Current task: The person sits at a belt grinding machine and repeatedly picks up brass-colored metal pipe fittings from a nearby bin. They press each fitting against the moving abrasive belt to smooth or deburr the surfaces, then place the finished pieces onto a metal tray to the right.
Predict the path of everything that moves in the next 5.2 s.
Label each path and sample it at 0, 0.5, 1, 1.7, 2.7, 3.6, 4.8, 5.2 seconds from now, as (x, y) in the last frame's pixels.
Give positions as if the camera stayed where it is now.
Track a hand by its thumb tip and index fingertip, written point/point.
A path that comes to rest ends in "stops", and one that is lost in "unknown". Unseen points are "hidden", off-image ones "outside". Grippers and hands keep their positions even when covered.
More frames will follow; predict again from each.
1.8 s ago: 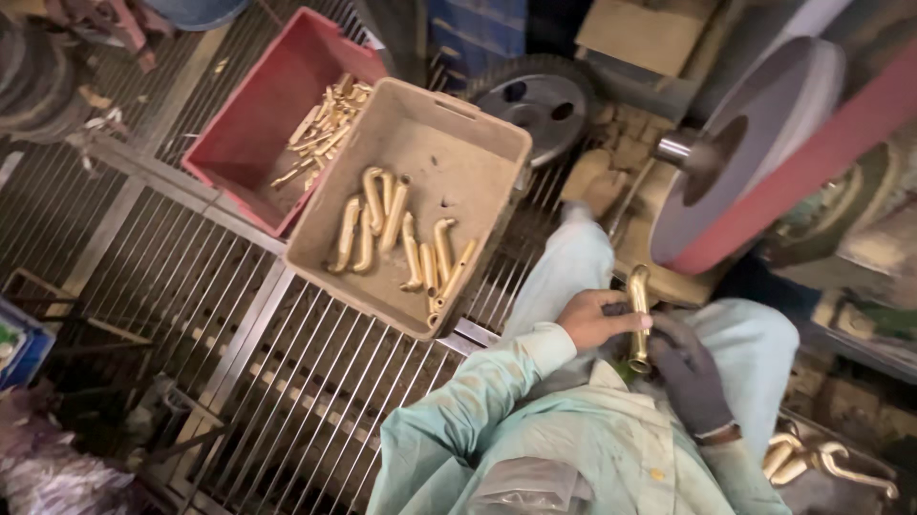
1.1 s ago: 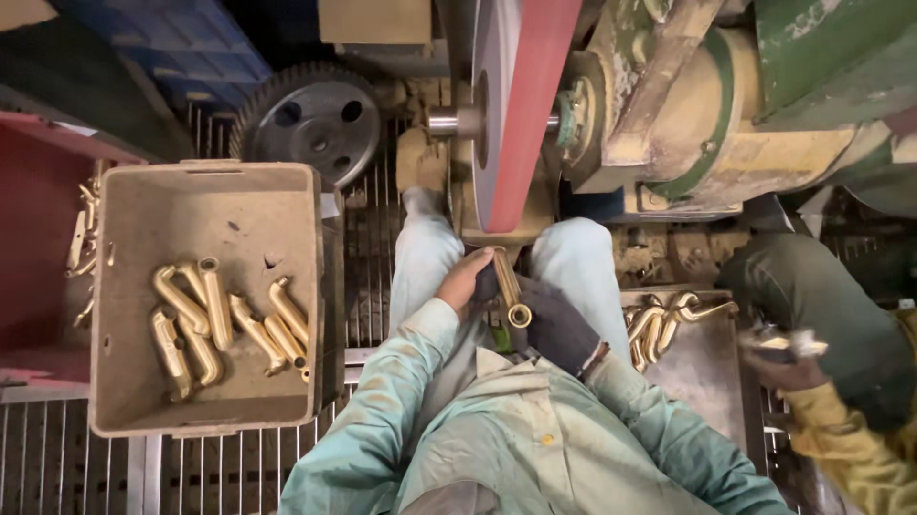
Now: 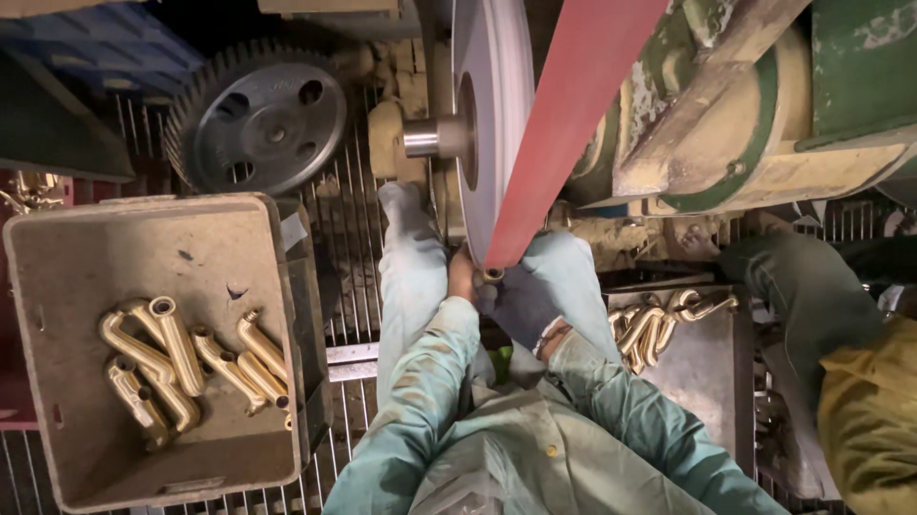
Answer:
curved brass pipe fitting: (493, 272) (497, 276) (497, 314) (491, 285) (492, 280) (487, 273) (491, 302) (494, 286)
left hand: (472, 236)/(487, 246) (475, 242)/(493, 251) (476, 263)/(488, 270) (467, 252)/(485, 251) (464, 243)/(480, 242) (459, 244)/(480, 244) (463, 259)/(480, 260) (470, 248)/(490, 253)
right hand: (502, 264)/(493, 261) (487, 310)/(479, 294) (513, 334)/(493, 322) (512, 288)/(493, 280) (510, 274)/(488, 274) (508, 266)/(490, 266) (539, 324)/(494, 332) (521, 300)/(497, 286)

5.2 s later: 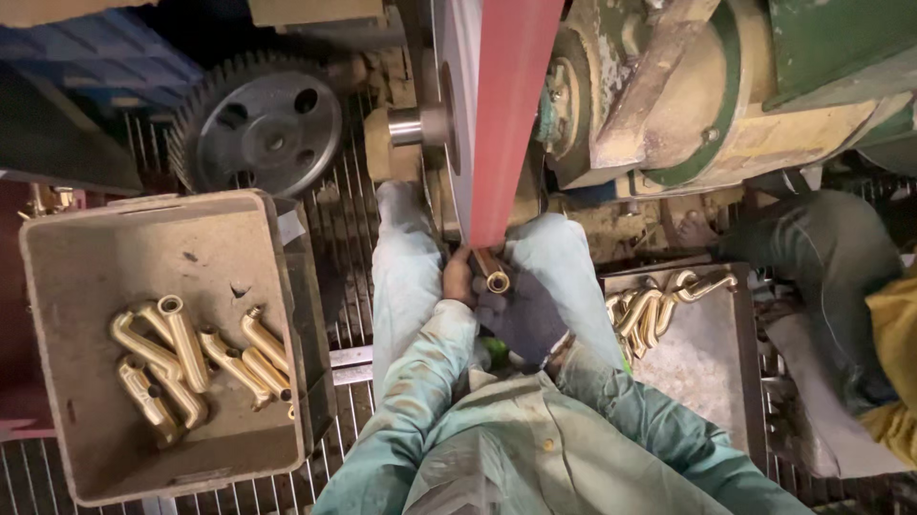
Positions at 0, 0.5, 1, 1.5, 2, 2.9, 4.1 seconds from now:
left hand: (467, 238)/(487, 242) (465, 226)/(484, 229) (482, 242)/(477, 238) (459, 242)/(469, 241) (470, 224)/(485, 228) (453, 224)/(477, 228) (443, 220)/(450, 218)
right hand: (512, 273)/(488, 261) (472, 266)/(469, 252) (512, 281)/(486, 274) (504, 292)/(480, 283) (481, 248)/(475, 244) (476, 264)/(477, 258) (483, 250)/(477, 252)

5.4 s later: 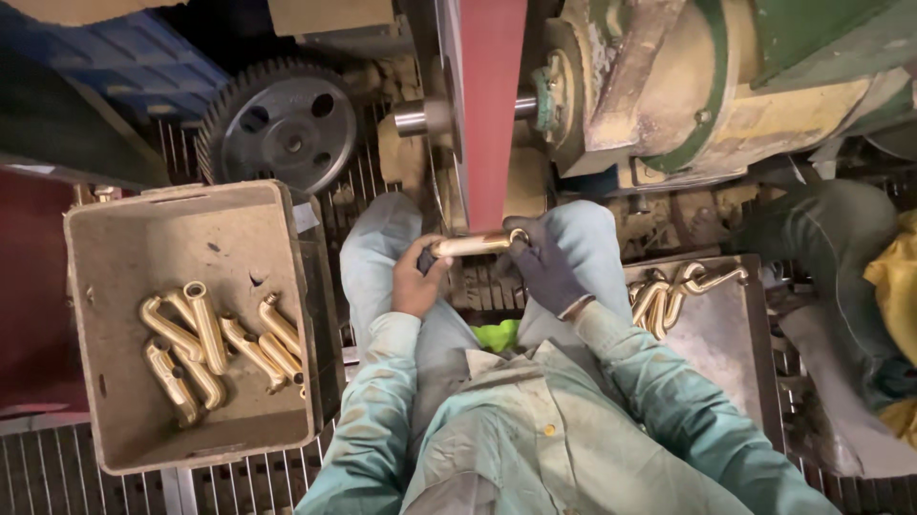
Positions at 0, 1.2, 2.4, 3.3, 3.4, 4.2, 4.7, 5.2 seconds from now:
curved brass pipe fitting: (477, 245) (470, 240) (491, 270) (493, 261) (493, 256) (492, 251) (494, 258) (486, 241)
small dark cloth pad: (426, 260) (432, 256) (372, 281) (466, 280) (467, 277) (476, 262) (477, 254) (470, 267)
left hand: (450, 261)/(440, 240) (451, 252)/(441, 237) (398, 270)/(385, 259) (461, 254)/(471, 248) (465, 255)/(475, 249) (466, 237)/(469, 233) (464, 233)/(467, 224) (464, 244)/(474, 246)
right hand: (515, 246)/(509, 231) (494, 254)/(503, 220) (507, 304)/(515, 284) (500, 292)/(517, 282) (501, 286)/(515, 271) (489, 295)/(491, 289) (484, 249)/(482, 271) (500, 264)/(507, 239)

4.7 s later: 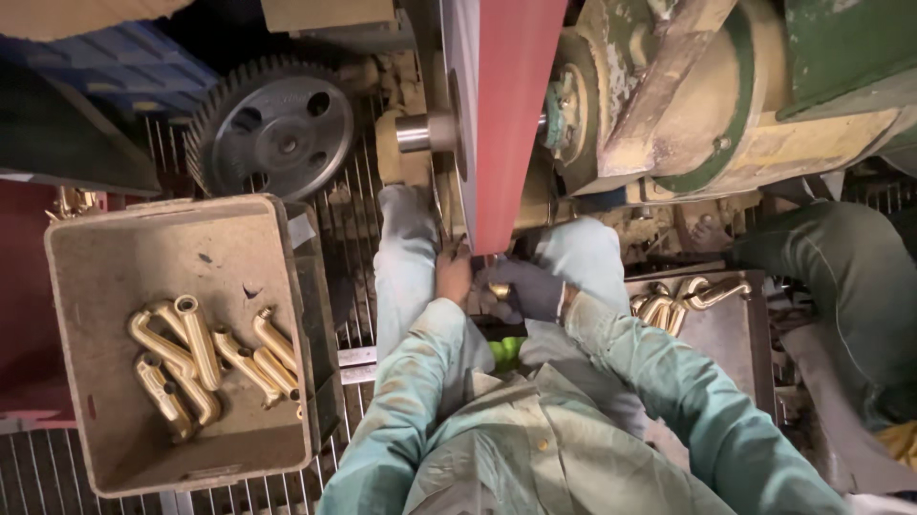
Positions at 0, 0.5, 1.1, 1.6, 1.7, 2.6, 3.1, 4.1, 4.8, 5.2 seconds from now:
curved brass pipe fitting: (496, 278) (487, 260) (497, 278) (492, 256) (489, 252) (493, 255) (496, 256) (494, 254) (499, 322) (502, 304)
small dark cloth pad: (477, 267) (471, 284) (473, 265) (472, 279) (469, 275) (470, 276) (473, 278) (474, 271) (472, 296) (478, 287)
left hand: (465, 246)/(468, 235) (464, 262)/(475, 262) (463, 246)/(468, 253) (460, 257)/(468, 257) (459, 253)/(469, 255) (460, 258)/(471, 259) (458, 261)/(470, 260) (459, 252)/(475, 256) (474, 263)/(484, 275) (478, 263)/(482, 257)
right hand: (487, 276)/(484, 298) (503, 289)/(510, 261) (492, 290)/(494, 298) (504, 275)/(514, 254) (500, 271)/(510, 254) (496, 265)/(503, 254) (510, 276)/(519, 261) (516, 269)/(519, 254) (510, 382)/(488, 350) (515, 364)/(495, 334)

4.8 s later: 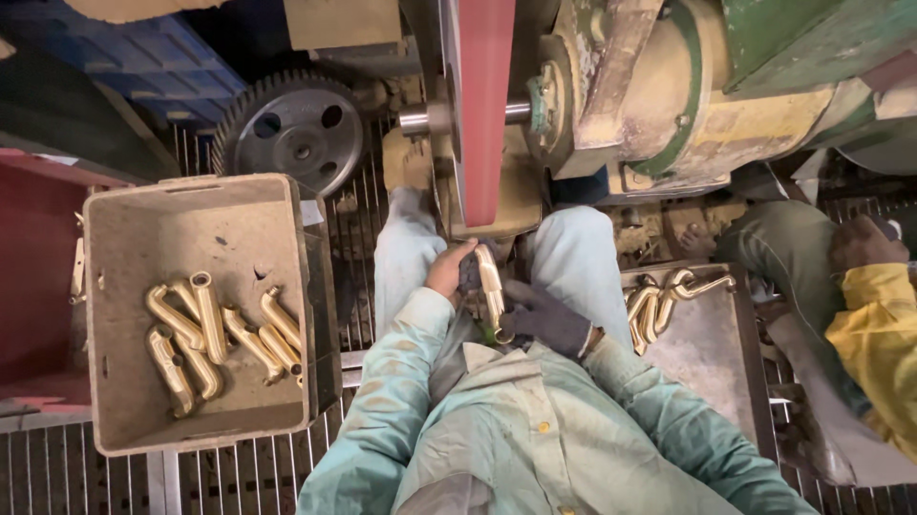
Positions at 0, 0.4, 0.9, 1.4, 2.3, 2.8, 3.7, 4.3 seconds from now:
curved brass pipe fitting: (491, 289) (495, 277) (516, 267) (618, 251) (636, 353) hidden hidden hidden
curved brass pipe fitting: (173, 316) (173, 316) (173, 316) (173, 316) (173, 316) (173, 316) (173, 316) (213, 339)
small dark cloth pad: (468, 272) (475, 271) (482, 278) (493, 276) (494, 281) (491, 282) (187, 345) (224, 364)
left hand: (471, 240)/(480, 252) (475, 246)/(480, 243) (483, 256)/(484, 261) (493, 262)/(490, 259) (496, 269)/(504, 262) (508, 293)/(510, 281) (198, 328)/(187, 322) (245, 353)/(231, 360)
right hand: (498, 327)/(479, 302) (503, 312)/(486, 289) (516, 300)/(505, 270) (622, 268)/(604, 253) (667, 345)/(676, 344) (631, 274)/(633, 263) (516, 295)/(515, 276) (521, 303)/(519, 282)

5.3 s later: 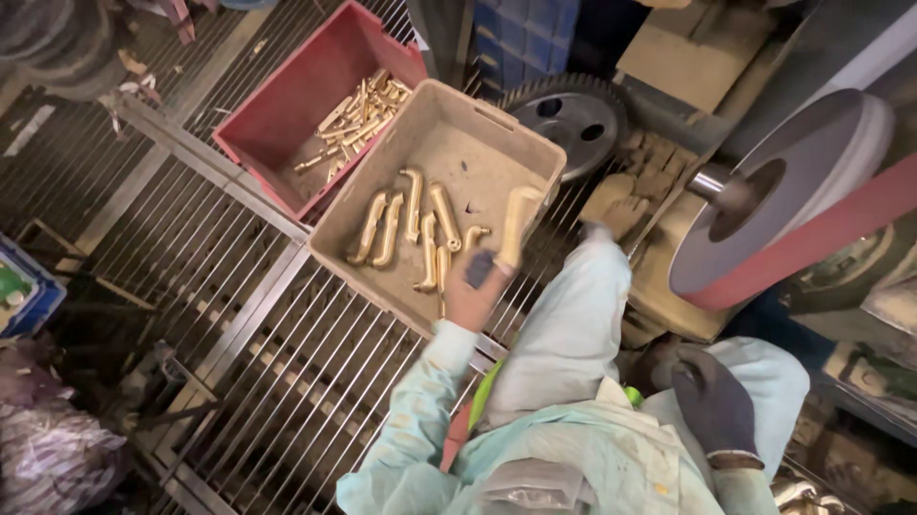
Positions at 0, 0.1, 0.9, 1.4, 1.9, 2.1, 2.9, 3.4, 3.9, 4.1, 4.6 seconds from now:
curved brass pipe fitting: (514, 226) (562, 258) (660, 336) (658, 327) (665, 313) (670, 311) (667, 300) (659, 288) (656, 290) (659, 289) (655, 319)
small dark cloth pad: (480, 267) (520, 291) (619, 307) (632, 311) (635, 307) (640, 309) hidden hidden hidden hidden hidden
left hand: (507, 266)/(494, 253) (549, 297)/(540, 277) (642, 320)/(638, 312) (663, 289)/(667, 300) (656, 279)/(661, 290) (659, 282)/(663, 296) (650, 277)/(657, 291) (645, 264)/(654, 279) (644, 266)/(652, 276) (638, 273)/(646, 283) (649, 283)/(652, 297)
right hand: (676, 372)/(681, 352) (673, 371)/(679, 352) (669, 349)/(650, 345) (672, 334)/(648, 316) (694, 324)/(668, 298) (696, 319)/(674, 292) (703, 302)/(682, 283) (692, 283)/(677, 275) (663, 288)/(666, 277) (681, 289)/(678, 276) (687, 329)/(668, 310)

